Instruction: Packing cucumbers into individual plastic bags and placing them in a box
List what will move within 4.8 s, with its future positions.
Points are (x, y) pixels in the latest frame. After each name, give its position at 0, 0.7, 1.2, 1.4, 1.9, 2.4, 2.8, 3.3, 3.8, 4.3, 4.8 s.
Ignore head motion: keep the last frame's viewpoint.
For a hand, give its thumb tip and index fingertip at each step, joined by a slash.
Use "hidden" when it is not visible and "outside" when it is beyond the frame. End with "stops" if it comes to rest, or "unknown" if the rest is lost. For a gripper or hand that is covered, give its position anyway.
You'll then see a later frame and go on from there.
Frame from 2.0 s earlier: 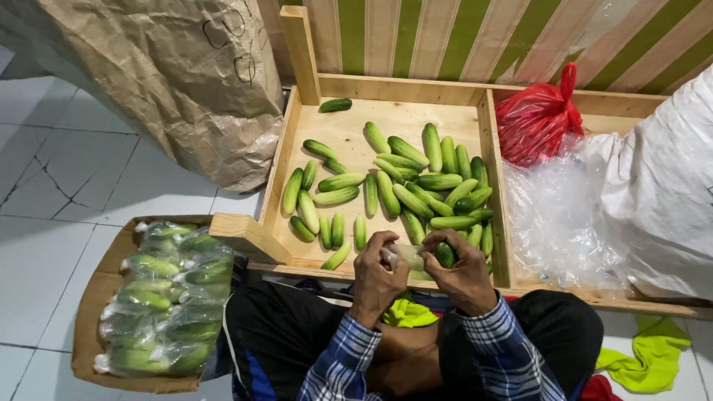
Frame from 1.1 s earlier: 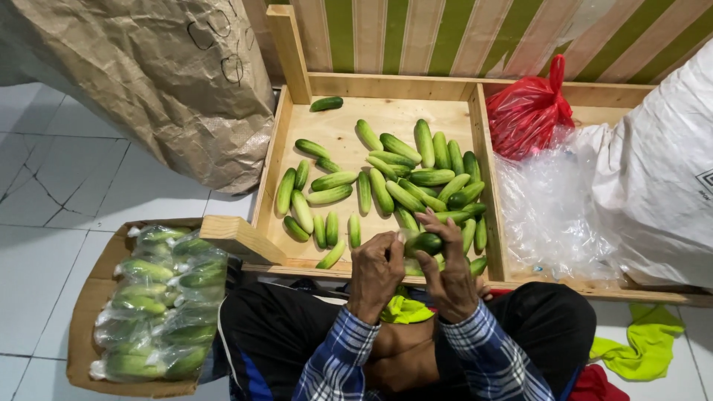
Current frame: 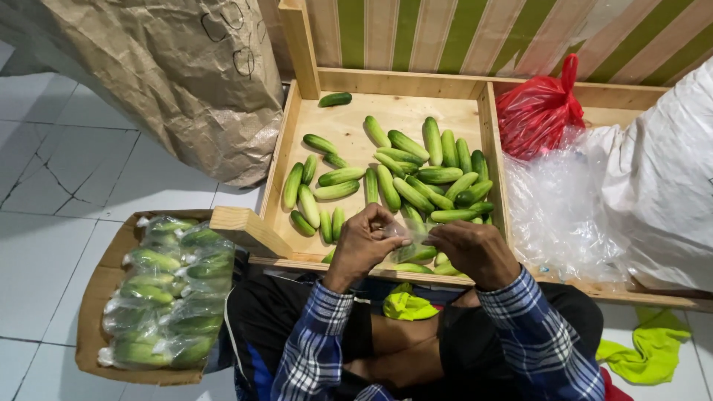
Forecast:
clear plastic bag: (408, 236) (417, 238) (419, 243) (421, 243) (415, 246) (414, 253) (418, 248) (416, 251) (416, 252) (402, 263) (413, 259)
short dark green cucumber: (410, 247) (415, 245) (416, 249) (417, 250) (412, 251) (414, 258) (413, 253) (411, 257) (416, 257) (406, 269) (412, 263)
left hand: (405, 239)/(392, 222) (397, 222)/(402, 223) (400, 232)/(402, 230) (402, 233)/(399, 233) (402, 235)/(396, 234) (419, 241)/(414, 235) (414, 233)/(418, 233) (414, 237)/(419, 237) (413, 234)/(413, 234) (421, 264)/(408, 230) (415, 244)/(416, 243)
right hand: (428, 238)/(430, 234) (441, 237)/(452, 203) (438, 233)/(438, 224) (440, 232)/(436, 222) (435, 237)/(435, 227) (430, 242)/(431, 234) (430, 239)/(430, 228) (430, 236)/(431, 228) (428, 246)/(432, 234) (424, 256)/(428, 249) (428, 256)/(430, 249)

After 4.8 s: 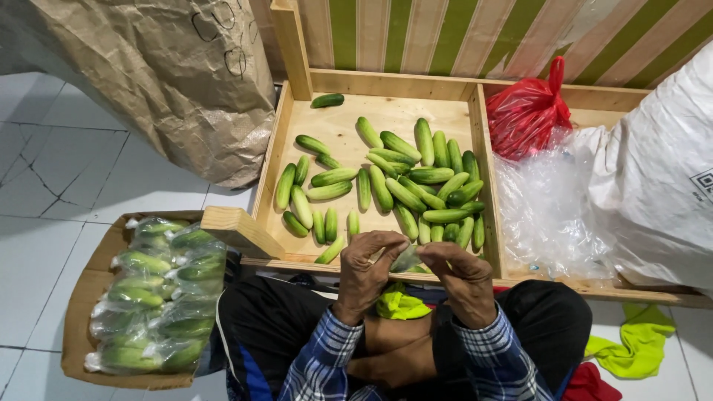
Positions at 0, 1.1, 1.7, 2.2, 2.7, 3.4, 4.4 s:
clear plastic bag: (405, 258) (418, 266) (417, 271) (414, 275) (404, 293) (408, 284) (412, 308)
short dark green cucumber: (404, 262) (418, 269) hidden hidden hidden hidden (407, 319)
left hand: (407, 243)/(408, 242) (415, 260)/(422, 254) (417, 257)/(431, 253) (417, 265)/(412, 253) (418, 280)/(420, 261) (418, 271)/(412, 273) (416, 280)/(419, 284)
right hand: (420, 255)/(422, 248) (430, 254)/(436, 248) (424, 263)/(431, 252) (427, 279)/(434, 264) (427, 284)/(426, 276) (415, 281)/(415, 254) (428, 280)/(427, 273)

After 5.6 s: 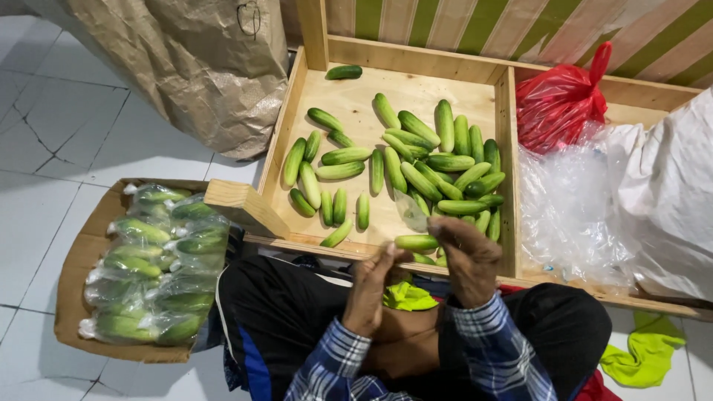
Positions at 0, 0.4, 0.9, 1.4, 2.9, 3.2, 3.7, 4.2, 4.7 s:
clear plastic bag: (411, 214) (395, 261) (395, 261) (393, 251) (371, 251) (366, 247) (365, 249) stops
short dark green cucumber: (413, 217) (392, 252) (393, 254) (392, 250) (374, 242) (369, 237) (367, 241) (369, 242) (360, 244)
left hand: (395, 245)/(409, 250) (396, 279)/(413, 280) (391, 274)/(406, 269) (401, 279)/(405, 276) (366, 260)/(367, 257) (360, 264)/(359, 264) (361, 266)/(360, 262) (361, 265)/(360, 259) (362, 266)/(361, 265)
right hand: (431, 233)/(435, 223) (414, 309)/(413, 303) (410, 310)/(408, 305) (406, 297)/(405, 291) (374, 252)/(374, 247) (356, 256)/(360, 251) (362, 266)/(355, 257) (367, 266)/(363, 260) (367, 263)/(369, 264)

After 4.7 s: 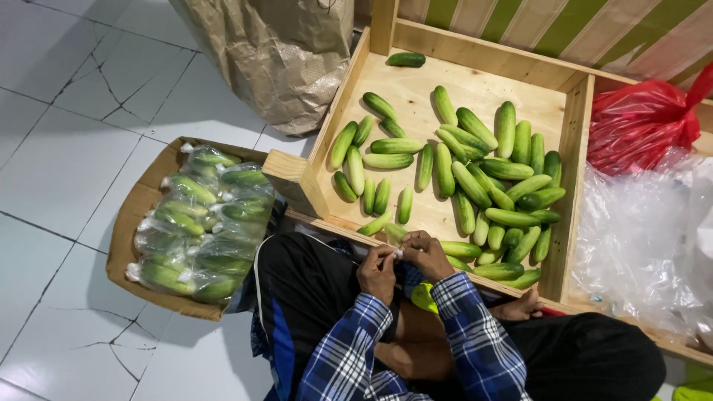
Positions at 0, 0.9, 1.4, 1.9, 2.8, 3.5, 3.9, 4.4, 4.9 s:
clear plastic bag: (396, 239) (395, 237) (392, 237) (401, 239) (272, 242) (183, 196) (188, 199) (185, 196) (182, 198)
short dark green cucumber: (394, 232) (393, 232) (391, 233) (402, 234) (278, 245) (184, 197) (190, 200) (186, 198) (184, 198)
left hand: (392, 254)/(392, 252) (402, 251)/(400, 243) (395, 247)/(395, 248) (392, 248)/(393, 251) (251, 243)/(251, 240) (155, 214)/(161, 214) (164, 211)/(168, 212) (150, 212)/(152, 213) (200, 227)/(199, 222)
right hand: (399, 251)/(399, 253) (401, 249)/(400, 246) (397, 247)/(397, 242) (402, 245)/(413, 234) (299, 248)/(296, 233) (201, 222)/(220, 190) (201, 226)/(202, 205) (201, 224)/(201, 212) (209, 231)/(206, 216)

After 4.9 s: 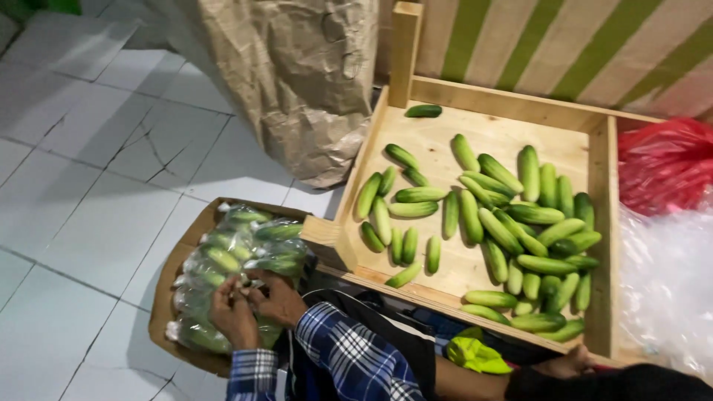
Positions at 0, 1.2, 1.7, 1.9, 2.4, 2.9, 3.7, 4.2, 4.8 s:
long pale green cucumber: (412, 208) (412, 208) (416, 208) (417, 208) (422, 222) (461, 264) (461, 297) (442, 282) (493, 326)
neon yellow cloth: (476, 353) (476, 353) (476, 353) (476, 353) (476, 353) (476, 353) (454, 345) (474, 350) (514, 388)
small light green cucumber: (432, 254) (435, 255) (488, 280) stops
small green cucumber: (409, 245) hidden hidden hidden hidden (413, 265) (430, 261) stops
left hand: (236, 285)/(235, 279) (415, 248)/(415, 232) (407, 235)/(412, 205) (409, 230)/(413, 206) (417, 239)/(422, 221) (456, 279)/(466, 255) (462, 306)/(450, 281) (432, 279)/(417, 263) (468, 301)/(479, 286)
right hand: (247, 291)/(243, 274) (433, 254)/(429, 237) (424, 232)/(418, 206) (424, 222)/(419, 203) (431, 233)/(425, 222) (466, 269)/(470, 258) (454, 362)/(455, 328) (473, 349)/(474, 328) outside/(510, 373)

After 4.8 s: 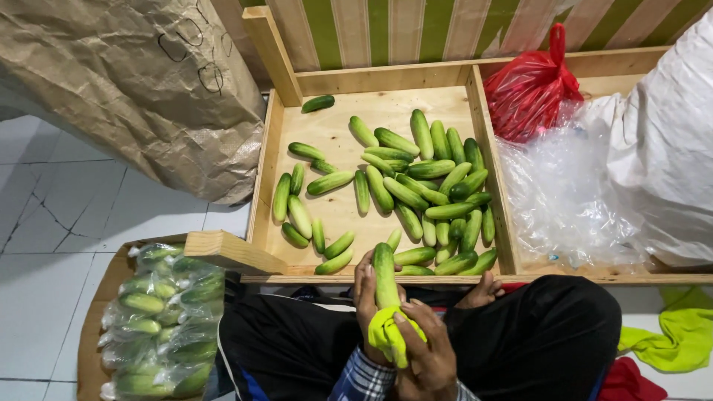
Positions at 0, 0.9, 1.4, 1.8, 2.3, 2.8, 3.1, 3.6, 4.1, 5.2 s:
long pale green cucumber: (387, 284) (405, 307) (399, 296) (399, 289) (405, 303) (414, 309) (396, 285) (398, 300) (406, 310) (474, 244)
neon yellow cloth: (394, 332) (409, 303) (405, 342) (407, 323) (415, 248) (430, 273) (406, 314) (413, 276) (420, 258) (374, 305)
left hand: (367, 269)/(379, 252) (382, 286)/(397, 268) (384, 281)/(397, 267) (380, 275)/(403, 268) (390, 278)/(395, 264) (398, 278)/(415, 266) (377, 275)/(392, 265) (381, 271)/(403, 265) (399, 277)/(403, 262) (485, 227)/(468, 221)
right hand: (400, 350)/(398, 320) (418, 320)/(420, 293) (406, 374)/(411, 324) (417, 340)/(415, 305) (416, 253)/(418, 227) (431, 278)/(442, 259) (416, 329)/(412, 302) (408, 291)/(413, 267) (415, 260)/(420, 250) (518, 225)/(527, 220)

